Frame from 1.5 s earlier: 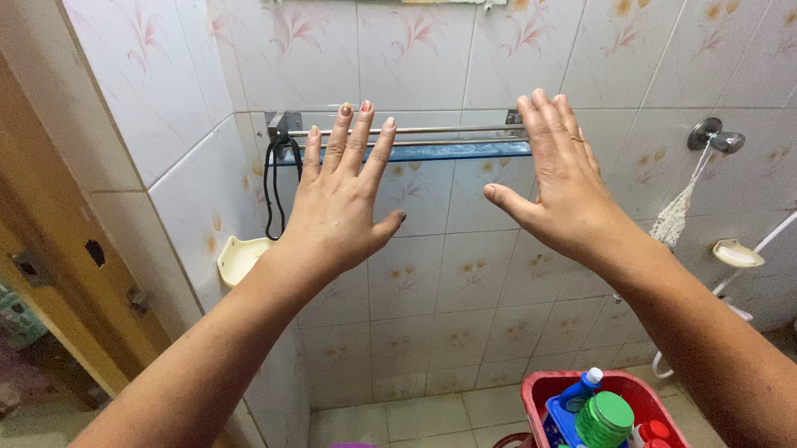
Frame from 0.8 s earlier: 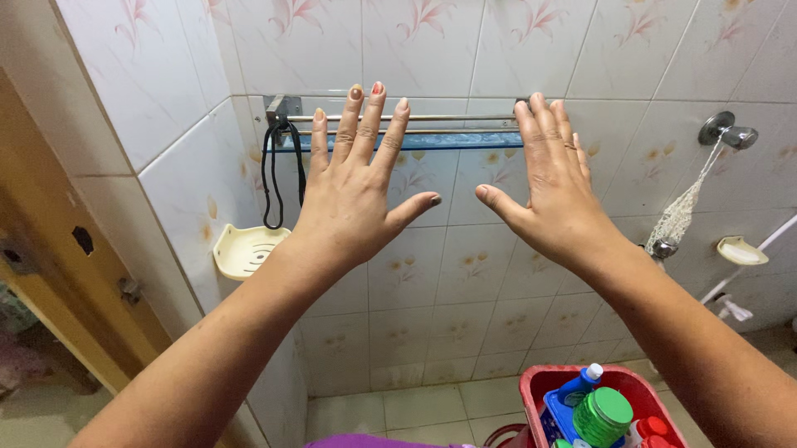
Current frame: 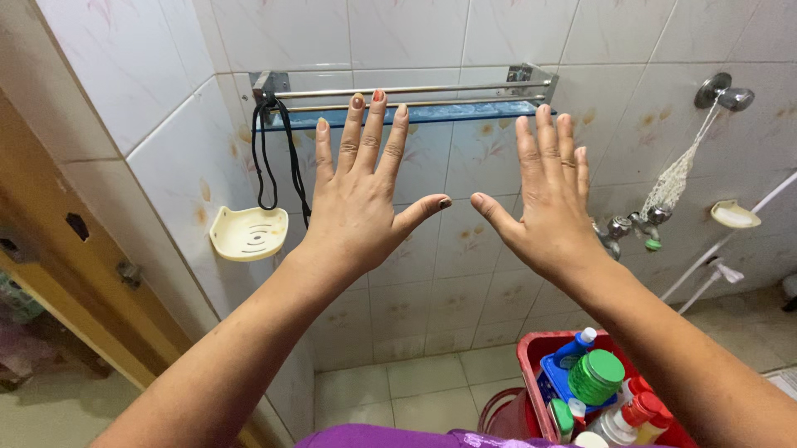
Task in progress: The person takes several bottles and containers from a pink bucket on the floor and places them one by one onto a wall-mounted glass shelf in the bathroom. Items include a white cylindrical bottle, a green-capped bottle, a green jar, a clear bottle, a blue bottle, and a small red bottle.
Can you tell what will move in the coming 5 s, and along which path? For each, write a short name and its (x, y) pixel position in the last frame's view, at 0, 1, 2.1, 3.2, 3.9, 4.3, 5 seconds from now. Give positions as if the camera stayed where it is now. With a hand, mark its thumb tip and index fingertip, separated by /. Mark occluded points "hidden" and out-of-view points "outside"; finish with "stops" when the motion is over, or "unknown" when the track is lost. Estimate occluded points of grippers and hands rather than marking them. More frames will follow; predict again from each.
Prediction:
white cylindrical bottle with teal band: (590, 442) (590, 442) (590, 442) (590, 442) (590, 442) (573, 422) (570, 436)
left hand: (447, 202)/(401, 108) (460, 237)/(441, 148) (575, 397)/(556, 328) (547, 375)/(536, 327) (541, 348)/(546, 330) (550, 384)/(550, 362) (559, 413)/(558, 404)
right hand: (475, 203)/(525, 118) (511, 232)/(564, 161) (585, 400)/(607, 372) (552, 395)/(560, 393) (543, 380)/(541, 383) (549, 427)/(546, 434) (548, 439)/(582, 439)

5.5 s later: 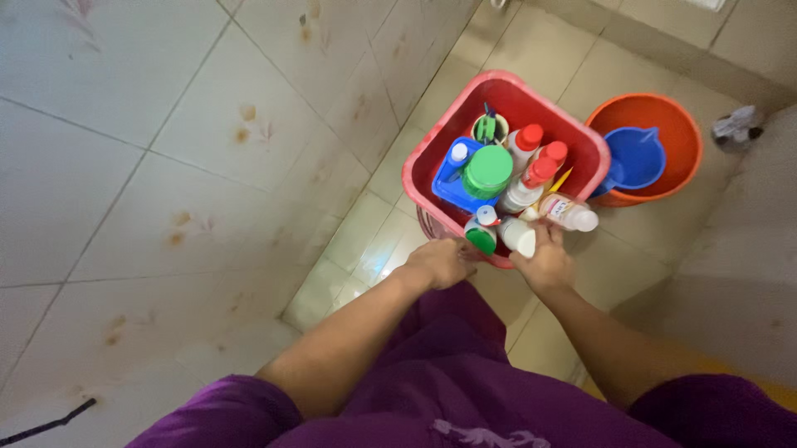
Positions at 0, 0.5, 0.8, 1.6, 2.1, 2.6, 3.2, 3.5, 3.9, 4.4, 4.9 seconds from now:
white cylindrical bottle with teal band: (516, 235) (523, 242) (513, 236) (415, 243) (333, 262) (203, 305) outside outside outside outside outside
left hand: (472, 272)/(471, 252) (490, 274)/(481, 245) (489, 293)/(480, 246) (412, 338)/(394, 206) (231, 421)/(248, 241) unknown
right hand: (514, 255)/(535, 221) (528, 272)/(549, 232) (519, 264)/(541, 211) (328, 275)/(367, 144) outside/(131, 65) unknown

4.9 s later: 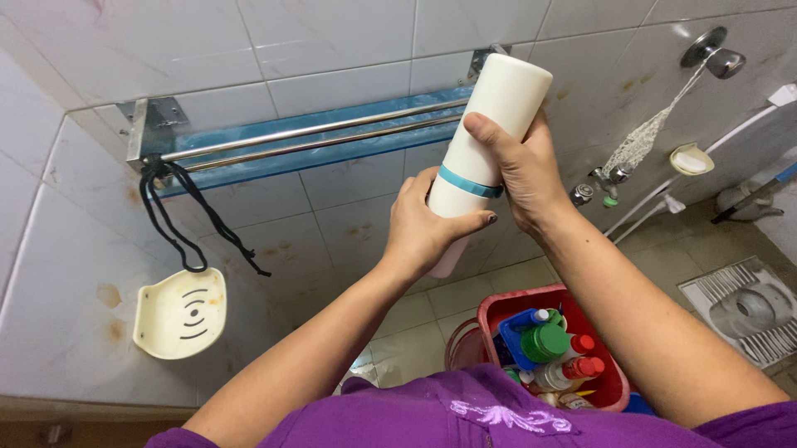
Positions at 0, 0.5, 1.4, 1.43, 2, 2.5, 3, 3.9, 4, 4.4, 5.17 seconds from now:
white cylindrical bottle with teal band: (479, 164) (480, 148) (335, 34) (313, 32) (260, 30) (230, 43) (222, 52) (182, 60) (176, 62) (139, 66) (132, 74)
left hand: (490, 220)/(450, 176) (492, 209)/(445, 157) (339, 123)/(287, 74) (328, 112)/(273, 62) (244, 79)/(168, 19) (215, 102)/(153, 53) (212, 116)/(139, 60) (176, 119)/(94, 81) (174, 121)/(89, 82) (146, 126)/(30, 86) (118, 69)/outside
right hand: (473, 121)/(496, 95) (481, 104)/(507, 96) (298, 40)/outside (294, 51)/outside (226, 60)/outside (220, 91)/(219, 22) (221, 117)/(211, 73) (219, 134)/(217, 85) (221, 134)/(217, 87) (223, 129)/(217, 86) (226, 131)/(219, 99)

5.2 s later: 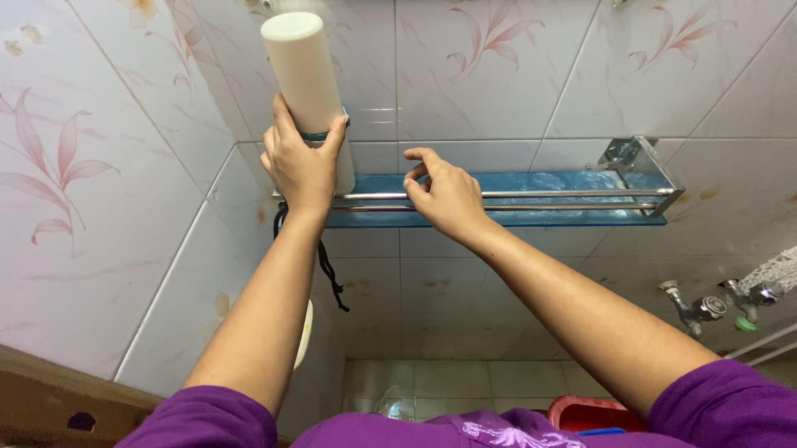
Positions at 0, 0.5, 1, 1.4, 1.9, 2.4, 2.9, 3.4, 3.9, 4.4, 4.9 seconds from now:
left hand: (347, 121)/(282, 94) (344, 149)/(262, 92) (337, 149)/(258, 99) (344, 161)/(260, 108) (427, 227)/(384, 172) (483, 286)/(464, 227) (574, 369)/(569, 305) (620, 435)/(616, 382) outside/(638, 424) outside outside
right hand: (409, 182)/(408, 154) (408, 185)/(407, 162) (417, 223)/(404, 173) (425, 236)/(413, 178) (497, 285)/(501, 239) (530, 330)/(547, 292) (575, 383)/(593, 351) outside/(641, 447) outside outside outside

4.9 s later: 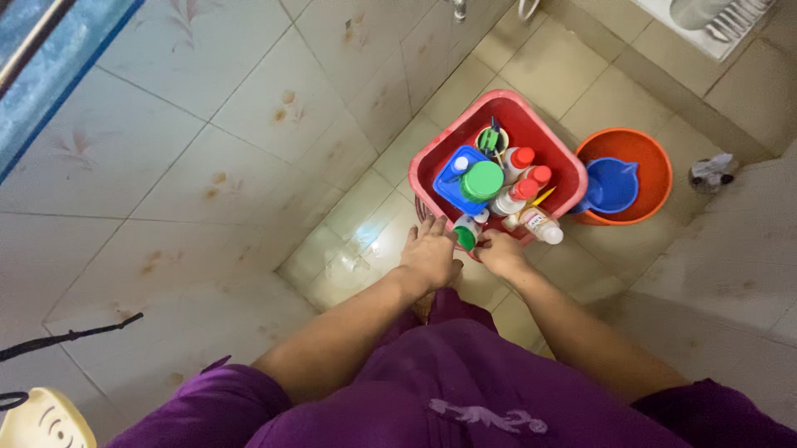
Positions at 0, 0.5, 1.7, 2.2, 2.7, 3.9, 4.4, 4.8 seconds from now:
white shampoo bottle with green cap: (466, 233) (472, 235) (481, 236) (486, 237) (487, 249) (350, 245) (285, 253) (238, 263)
left hand: (454, 269)/(452, 235) (454, 275)/(448, 247) (458, 271)/(449, 247) (459, 272)/(454, 250) (461, 269)/(451, 241) (373, 280)/(354, 222) (288, 288)/(255, 232) (227, 309)/(174, 257)
right hand: (474, 252)/(479, 239) (468, 262)/(480, 248) (474, 252)/(486, 228) (488, 252)/(493, 225) (492, 265)/(502, 238) (395, 300)/(370, 265) (338, 315)/(321, 253) (287, 335)/(265, 249)

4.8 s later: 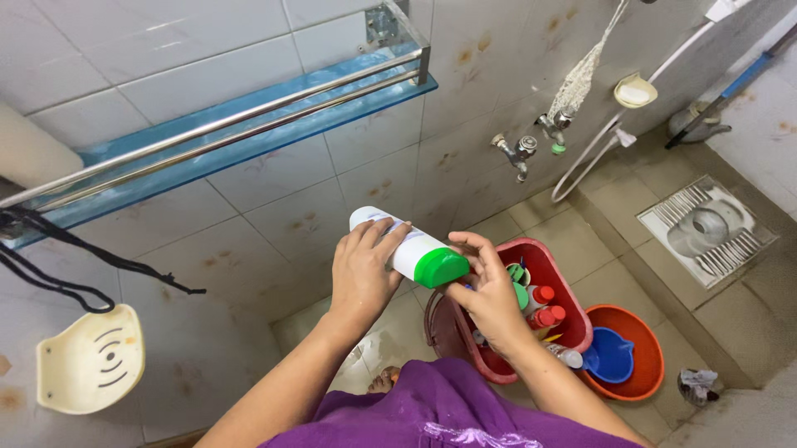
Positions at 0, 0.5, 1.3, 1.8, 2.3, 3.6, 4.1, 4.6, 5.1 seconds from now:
white shampoo bottle with green cap: (406, 248) (397, 249) (394, 222) (314, 184) (138, 112) outside outside outside outside
left hand: (399, 267)/(406, 223) (395, 270)/(394, 227) (388, 248)/(388, 205) (302, 202)/(302, 156) (104, 170)/(75, 127) (62, 149)/outside outside outside outside
right hand: (441, 288)/(452, 238) (438, 283)/(439, 245) (403, 250)/(404, 204) (321, 227)/(320, 203) (169, 178)/(185, 148) outside/(14, 80) outside (36, 167)/(33, 144) (45, 162)/(47, 150)

